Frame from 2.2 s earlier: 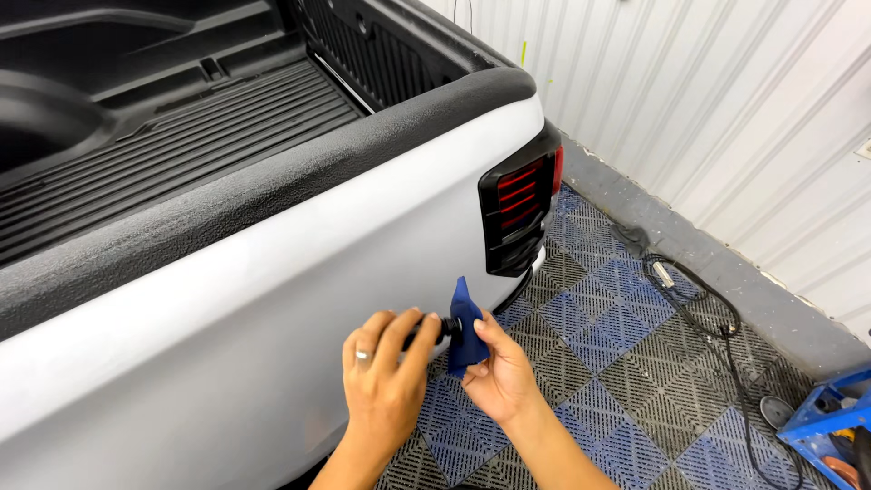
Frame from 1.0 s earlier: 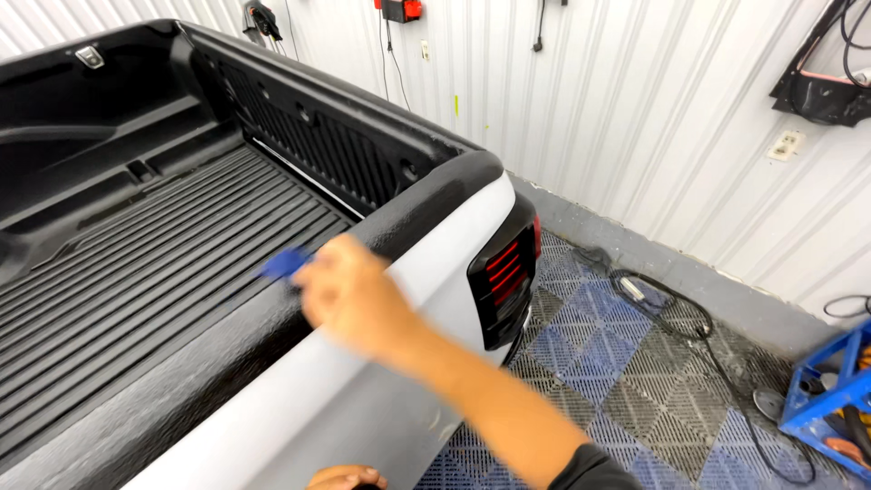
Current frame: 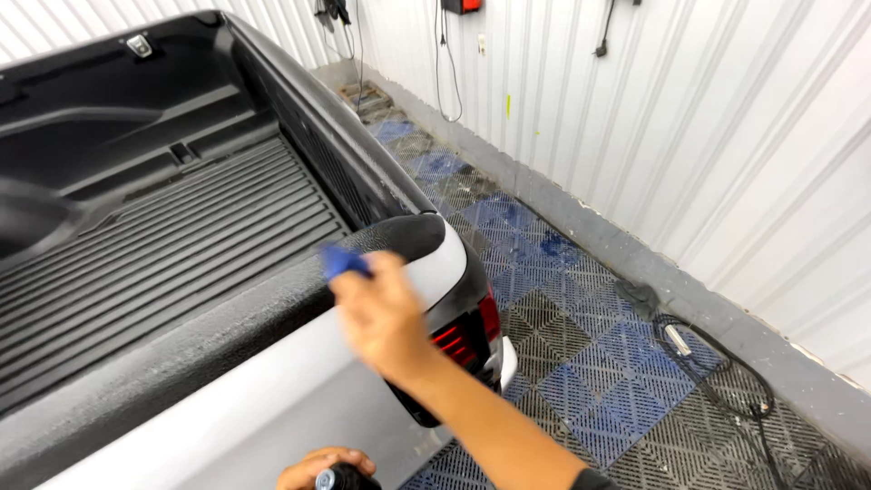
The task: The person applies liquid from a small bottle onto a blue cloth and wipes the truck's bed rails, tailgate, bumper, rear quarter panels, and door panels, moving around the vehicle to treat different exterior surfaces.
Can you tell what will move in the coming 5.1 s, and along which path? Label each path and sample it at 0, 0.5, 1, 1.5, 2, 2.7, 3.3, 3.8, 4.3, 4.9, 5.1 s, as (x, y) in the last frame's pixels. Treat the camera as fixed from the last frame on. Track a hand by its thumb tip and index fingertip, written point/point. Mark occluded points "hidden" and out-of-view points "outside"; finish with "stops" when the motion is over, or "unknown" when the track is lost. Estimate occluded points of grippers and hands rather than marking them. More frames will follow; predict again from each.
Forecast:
small black bottle: (344, 479) outside outside outside outside outside outside outside hidden outside outside
blue cloth: (343, 263) (423, 203) (317, 260) (326, 249) (335, 238) outside outside outside outside outside outside
left hand: (326, 472)/(345, 455) (315, 485)/(335, 468) (334, 470)/(356, 464) outside outside outside outside outside outside outside outside
right hand: (345, 297)/(339, 283) (429, 211)/(422, 199) (334, 287)/(331, 278) (185, 309)/(181, 302) (345, 274)/(339, 260) outside outside outside unknown

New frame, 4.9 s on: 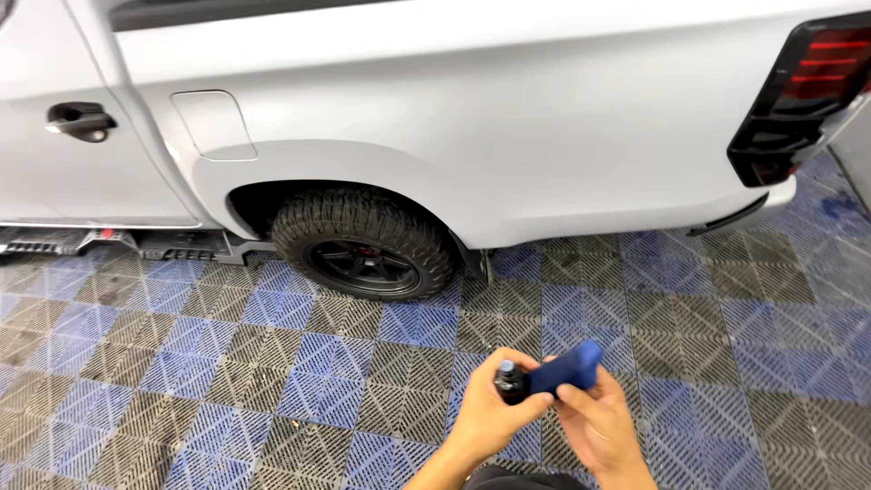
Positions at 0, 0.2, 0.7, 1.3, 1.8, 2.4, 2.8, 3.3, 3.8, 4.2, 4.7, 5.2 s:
small black bottle: (510, 382) (604, 387) outside outside outside outside (831, 270) (779, 283) (764, 318) (758, 320) (696, 309) (675, 292)
blue cloth: (568, 370) (656, 376) outside outside outside outside (758, 186) (735, 217) (669, 251) (689, 245) (669, 247) (711, 218)
left hand: (552, 399)/(536, 370) (649, 409)/(631, 381) outside outside outside outside (852, 267)/(821, 260) (793, 281)/(767, 275) (781, 317)/(753, 314) (774, 320)/(747, 316) (704, 307)/(684, 305) (685, 291)/(670, 285)
right hand: (563, 388)/(561, 365) (649, 396)/(650, 371) outside outside outside outside (767, 196)/(761, 187) (744, 224)/(733, 218) (683, 252)/(685, 250) (712, 244)/(711, 241) (687, 247)/(688, 245) (720, 228)/(720, 225)

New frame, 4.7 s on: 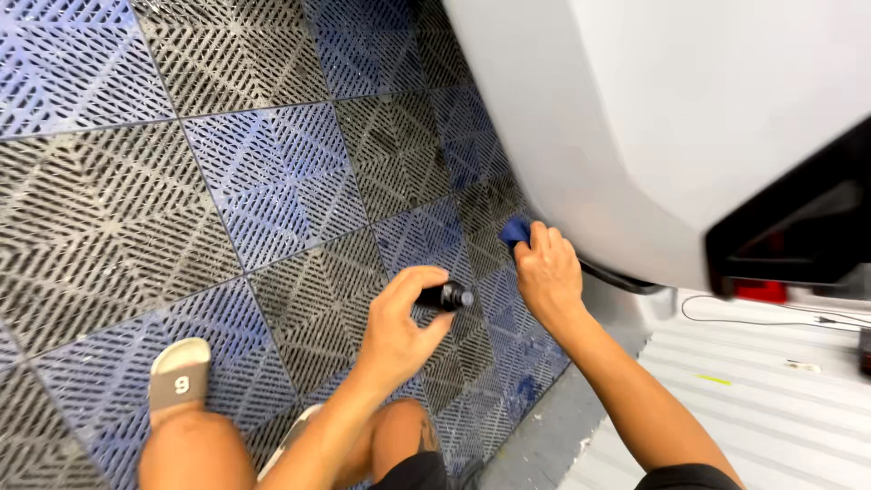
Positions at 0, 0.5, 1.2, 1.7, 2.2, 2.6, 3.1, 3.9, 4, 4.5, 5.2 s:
small black bottle: (441, 295) (446, 265) (446, 267) (446, 276) (452, 290) (449, 300) (442, 305) (456, 334) (463, 330) (456, 330) (430, 325)
blue cloth: (514, 231) (612, 256) (516, 229) (527, 284) (525, 284) (541, 304) (520, 286) (518, 276) (528, 277) (605, 252) (521, 272)
left hand: (449, 308)/(441, 272) (452, 278)/(456, 250) (453, 278)/(452, 254) (453, 289)/(453, 266) (453, 304)/(457, 281) (450, 315)/(453, 289) (441, 316)/(446, 294) (451, 343)/(469, 321) (457, 339)/(474, 318) (452, 342)/(464, 318) (427, 334)/(439, 312)
right hand: (525, 256)/(527, 256) (594, 278)/(601, 275) (517, 261)/(522, 261) (527, 299)/(529, 296) (523, 287)/(530, 292) (530, 295)/(542, 303) (516, 280)/(524, 289) (514, 276)/(509, 279) (526, 275)/(523, 277) (601, 252)/(607, 248) (506, 278)/(518, 281)

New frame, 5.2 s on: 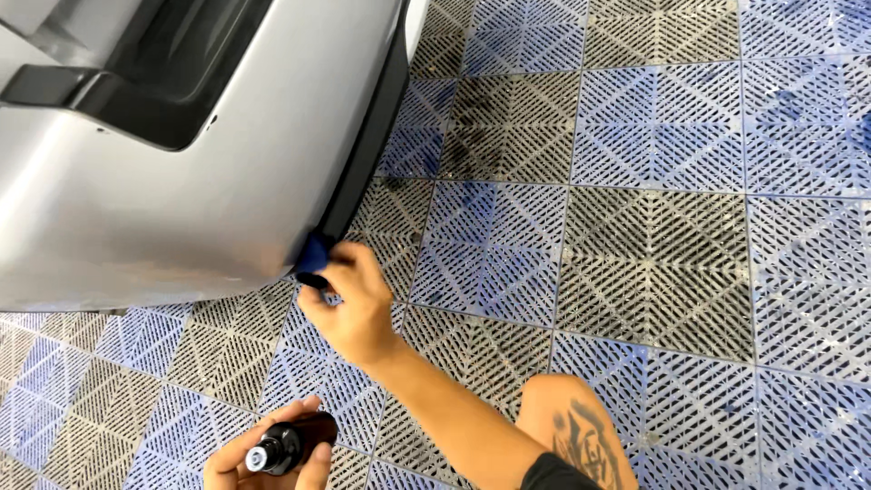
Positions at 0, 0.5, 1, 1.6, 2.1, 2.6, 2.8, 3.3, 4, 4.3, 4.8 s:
small black bottle: (291, 444) (288, 442) outside hidden outside (132, 178) (218, 52) outside (107, 50) outside outside
blue cloth: (314, 259) (396, 112) (347, 179) (325, 179) (388, 76) outside outside (394, 23) (373, 29) (346, 148) (207, 158)
left hand: (324, 442)/(275, 427) (322, 440)/(274, 422) outside unknown
right hand: (317, 284)/(325, 268) (388, 131)/(393, 116) (318, 225)/(338, 206) (305, 181)/(320, 181) (374, 72)/(386, 77) outside outside (404, 41)/(399, 16) (349, 47)/(361, 33) (321, 172)/(336, 156) (214, 193)/(208, 174)

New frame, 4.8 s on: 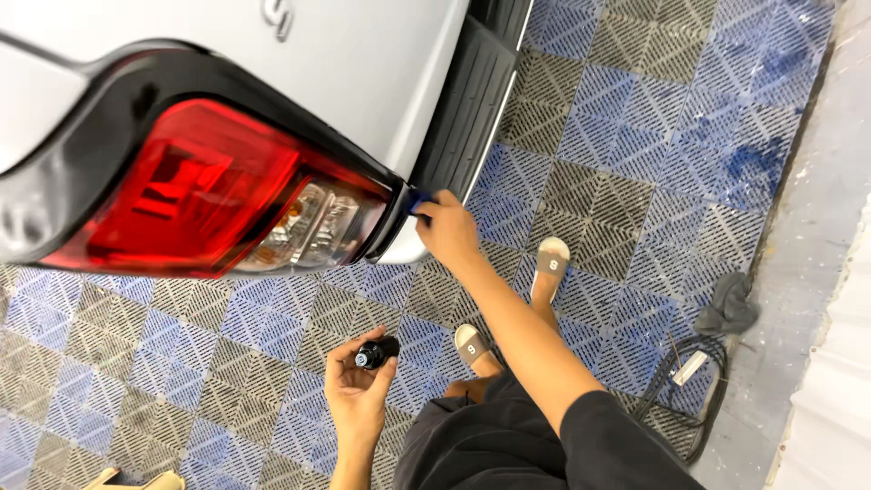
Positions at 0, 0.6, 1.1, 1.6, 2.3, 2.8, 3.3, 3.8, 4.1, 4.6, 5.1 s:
small black bottle: (377, 353) (436, 323) (623, 199) (633, 68) outside (554, 147) (496, 165) (498, 179) (497, 177) (502, 174) (499, 189)
blue cloth: (418, 201) (558, 266) (680, 172) (690, 32) outside (567, 62) (475, 90) (478, 101) (479, 50) (476, 113) (467, 139)
left hand: (392, 361)/(366, 340) (451, 331)/(427, 306) (644, 213)/(622, 183) (656, 78)/(631, 50) outside (568, 144)/(545, 146) (507, 159)/(490, 166) (508, 172)/(490, 181) (507, 170)/(489, 177) (511, 168)/(494, 175) (508, 182)/(491, 189)
right hand: (422, 219)/(418, 209) (558, 261)/(558, 254) (696, 176)/(681, 168) (705, 39)/(686, 29) outside (576, 72)/(569, 55) (479, 87)/(483, 81) (479, 103)/(480, 99) (480, 78)/(488, 67) (483, 111)/(487, 107) (481, 133)/(481, 128)

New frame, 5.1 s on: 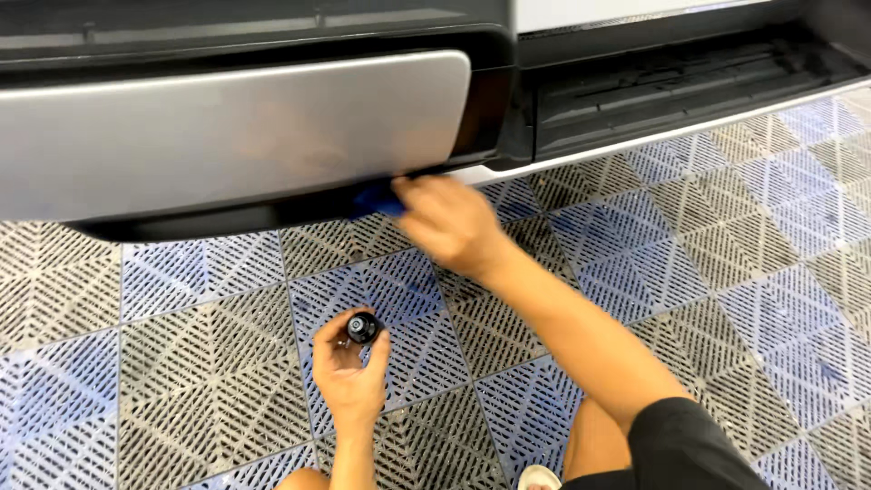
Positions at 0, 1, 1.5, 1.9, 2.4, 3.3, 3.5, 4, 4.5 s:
small black bottle: (362, 328) (383, 322) (440, 306) (825, 367) hidden hidden hidden hidden hidden
blue cloth: (378, 201) (427, 264) (524, 256) (755, 261) hidden hidden hidden outside hidden
left hand: (385, 335)/(353, 316) (402, 330)/(375, 307) (476, 317)/(446, 276) outside/(834, 275) unknown
right hand: (407, 220)/(411, 213) (432, 283)/(441, 271) (538, 266)/(541, 259) (797, 302)/(788, 271) unknown

